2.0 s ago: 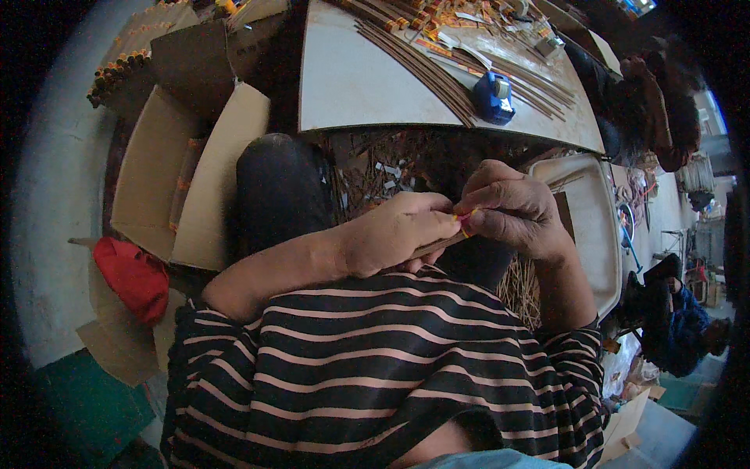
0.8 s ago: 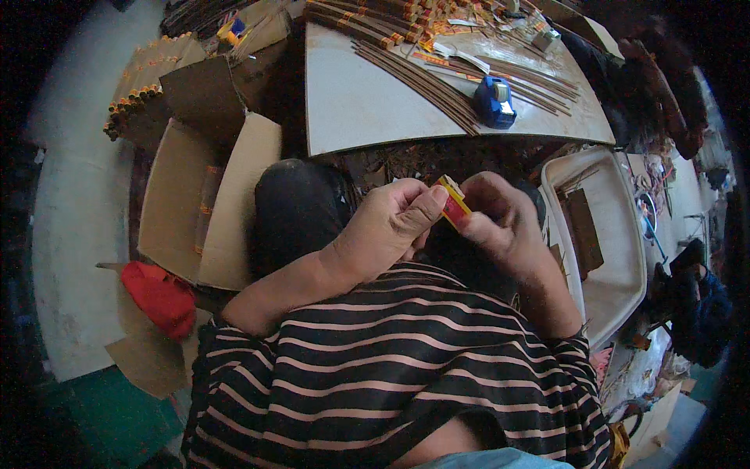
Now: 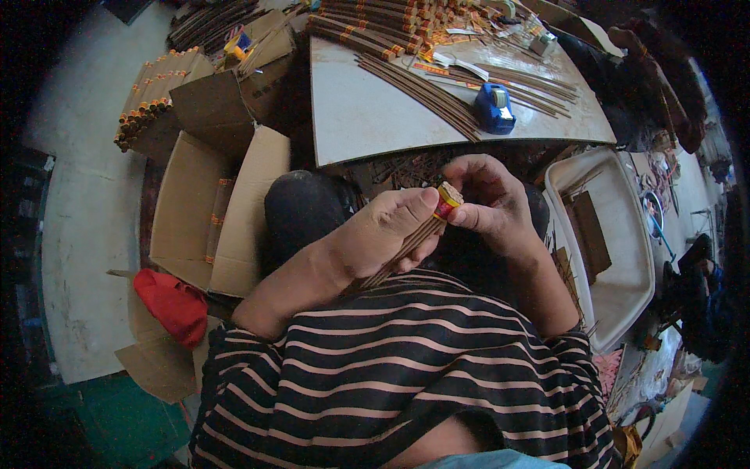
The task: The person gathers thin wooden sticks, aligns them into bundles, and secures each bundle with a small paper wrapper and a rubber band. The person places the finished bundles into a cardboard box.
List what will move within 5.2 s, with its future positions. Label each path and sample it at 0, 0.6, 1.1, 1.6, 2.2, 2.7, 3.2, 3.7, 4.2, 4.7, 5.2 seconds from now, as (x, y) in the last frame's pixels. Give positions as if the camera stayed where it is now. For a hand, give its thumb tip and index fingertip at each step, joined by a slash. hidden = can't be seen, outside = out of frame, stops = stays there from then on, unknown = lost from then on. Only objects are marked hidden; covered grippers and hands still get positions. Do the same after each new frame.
bundle of thin brown sticks: (396, 254) (381, 262) (402, 247) (426, 145) (453, 125) (450, 127) (450, 127) (426, 113) (388, 192) (383, 207) (385, 209)
red and yellow paper wrapper: (448, 199) (452, 197) (460, 192) (477, 80) (497, 73) (499, 74) (496, 74) (494, 59) (474, 118) (475, 125) (475, 127)
left hand: (429, 190)/(445, 229) (446, 196)/(455, 217) (458, 185)/(460, 216) (474, 68)/(476, 93) (494, 63)/(499, 81) (500, 67)/(500, 84) (499, 65)/(499, 83) (489, 47)/(492, 68) (463, 102)/(472, 132) (468, 113)/(474, 145) (469, 114)/(476, 149)
right hand: (447, 212)/(451, 193) (448, 218)/(455, 190) (455, 213)/(460, 182) (517, 112)/(519, 113) (500, 116)/(503, 125) (512, 124)/(511, 133) (505, 137)/(504, 144) (522, 116)/(522, 122) (486, 125)/(487, 131) (482, 132)/(487, 142) (482, 134)/(491, 144)

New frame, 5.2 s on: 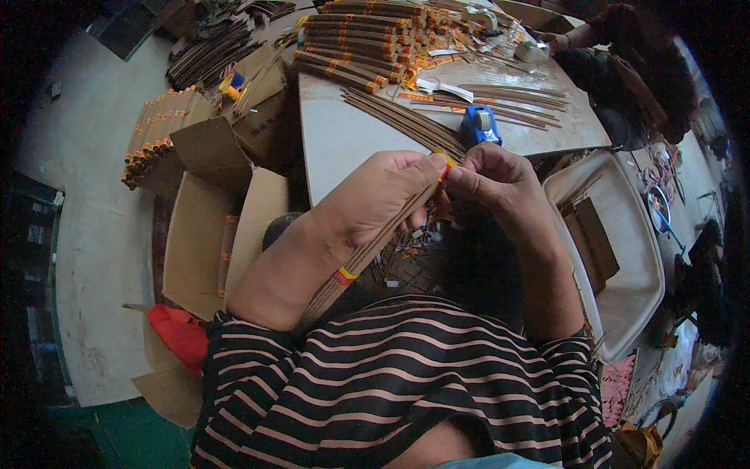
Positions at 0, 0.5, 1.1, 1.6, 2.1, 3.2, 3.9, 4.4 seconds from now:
bundle of thin brown sticks: (363, 257) (366, 262) (385, 270) (394, 268) (389, 272) (396, 265) (364, 144) (489, 126)
red and yellow paper wrapper: (445, 166) (447, 167) (448, 180) (455, 188) (450, 184) (457, 179) (238, 77) (406, 235)
left hand: (438, 155)/(449, 188) (436, 154)/(450, 185) (433, 158)/(451, 157) (439, 158)/(468, 149) (434, 160)/(455, 146) (437, 152)/(469, 142) (212, 92)/(265, 67) (374, 202)/(375, 186)
right hand: (453, 173)/(464, 181) (453, 174)/(462, 182) (455, 187)/(464, 183) (464, 202)/(448, 176) (458, 179)/(433, 175) (474, 181)/(451, 158) (388, 220)/(372, 204) (448, 140)/(449, 134)

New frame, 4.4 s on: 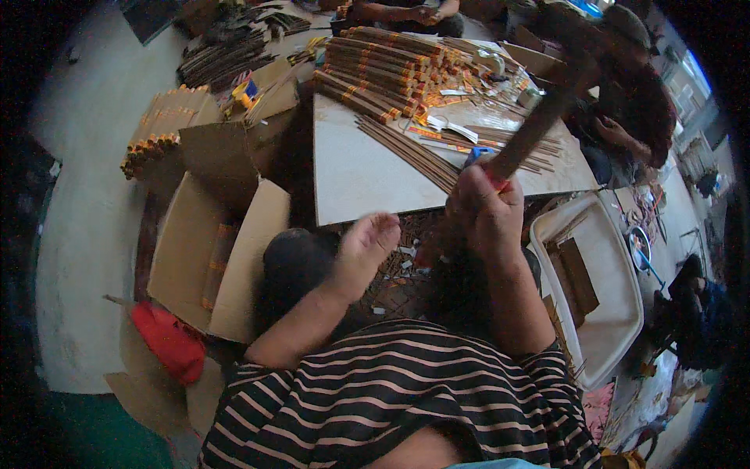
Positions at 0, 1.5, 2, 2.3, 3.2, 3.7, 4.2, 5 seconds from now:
bundle of thin brown sticks: (504, 168) (391, 206) (397, 202) (406, 211) (370, 314) (378, 304) (373, 286) (351, 258)
red and yellow paper wrapper: (422, 257) (423, 300) (423, 293) hidden hidden hidden hidden hidden
thin rubber band: hidden hidden hidden hidden (426, 249) (426, 247) (412, 215) (401, 124)
left hand: (391, 225)/(391, 211) (389, 118)/(381, 100) (424, 155)/(413, 150) (436, 161)/(424, 132) (434, 286)/(426, 280) (414, 239)/(429, 266) (412, 232)/(415, 257) (380, 214)/(385, 234)
right hand: (469, 176)/(468, 171) (369, 230)/(377, 212) (375, 233)/(384, 186) (381, 243)/(383, 186) (427, 262)/(420, 238) (428, 254)/(423, 243) (423, 213)/(419, 208) (419, 136)/(426, 131)

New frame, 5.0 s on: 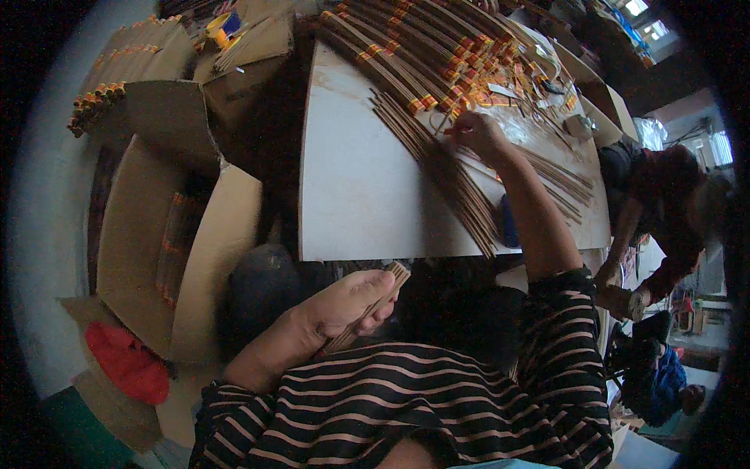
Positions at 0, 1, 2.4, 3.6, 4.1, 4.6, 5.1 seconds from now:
bundle of thin brown sticks: (348, 331) (362, 417) (371, 429) (399, 416) (403, 426) (405, 431) (414, 429)
red and yellow paper wrapper: (455, 131) (449, 378) (446, 376) (460, 382) (464, 399) (459, 412) (470, 424)
left hand: (391, 274)/(393, 299) (428, 360)/(425, 372) (430, 373)/(429, 391) (457, 401)/(431, 330) (463, 409)/(449, 350) (460, 409)/(471, 377) (462, 393)/(469, 406)
right hand: (446, 137)/(455, 131) (466, 373)/(457, 367) (440, 382)/(455, 369) (458, 396)/(452, 372) (466, 414)/(458, 399) (469, 417)/(461, 402) (480, 418)/(470, 410)

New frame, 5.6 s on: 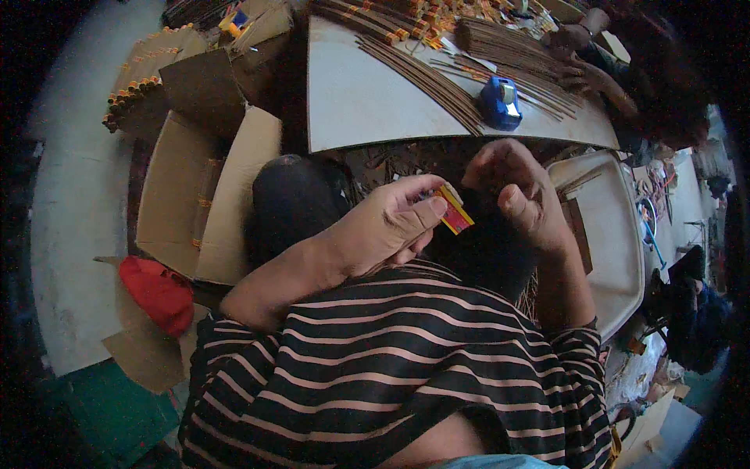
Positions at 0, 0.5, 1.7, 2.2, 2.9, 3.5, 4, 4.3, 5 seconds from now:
bundle of thin brown sticks: (393, 252) (375, 258) (403, 240) (451, 115) (455, 122) (454, 123) (449, 109) (407, 146) (369, 216)
red and yellow paper wrapper: hidden hidden hidden (398, 180) (405, 181) (404, 185) (388, 171) (319, 221) hidden
red and yellow paper wrapper: (454, 211) (435, 186) (466, 184) (503, 60) (506, 67) (506, 69) (515, 54) (501, 86) (471, 125)
left hand: (444, 201)/(451, 205) (427, 183)/(439, 195) (466, 177)/(466, 203) (505, 55)/(505, 74) (507, 62)/(508, 78) (506, 61)/(505, 78) (515, 50)/(514, 67) (500, 79)/(501, 107) (467, 122)/(472, 150)
right hand: (484, 202)/(472, 181) (439, 199)/(443, 206) (461, 204)/(471, 180) (507, 112)/(509, 121) (519, 115)/(518, 120) (512, 131)/(508, 138) (530, 138)/(529, 143) (536, 120)/(534, 125) (479, 136)/(484, 146)

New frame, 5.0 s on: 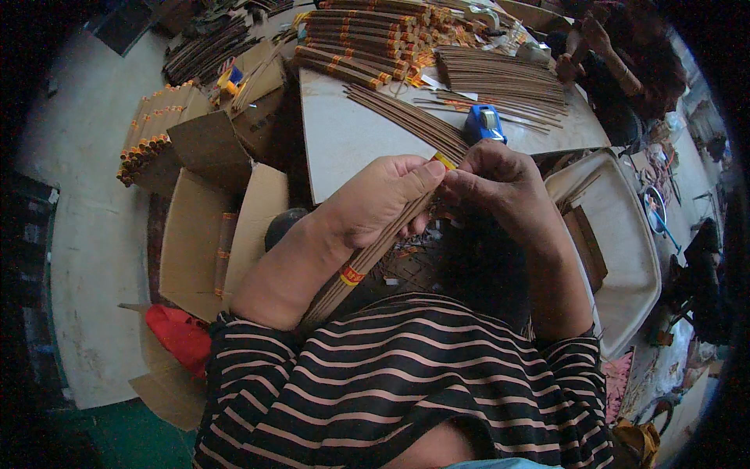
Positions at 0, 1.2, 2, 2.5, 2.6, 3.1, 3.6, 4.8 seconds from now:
bundle of thin brown sticks: (363, 260) (378, 285) (376, 289) (379, 289) (380, 288) (385, 277) (305, 104) (295, 153)
red and yellow paper wrapper: (443, 165) (450, 193) (443, 190) (436, 185) (437, 186) (443, 191) (250, 43) (222, 95)
left hand: (438, 164)/(449, 187) (428, 178)/(454, 204) (430, 184)/(448, 211) (428, 172)/(448, 203) (428, 168)/(449, 205) (420, 161)/(447, 207) (293, 32)/(293, 36) (281, 117)/(292, 130)
right hand: (450, 174)/(458, 182) (451, 208)/(458, 191) (453, 195)/(435, 176) (438, 184)/(441, 181) (435, 181)/(440, 180) (454, 198)/(434, 167) (476, 162)/(465, 156) (338, 226)/(348, 222)

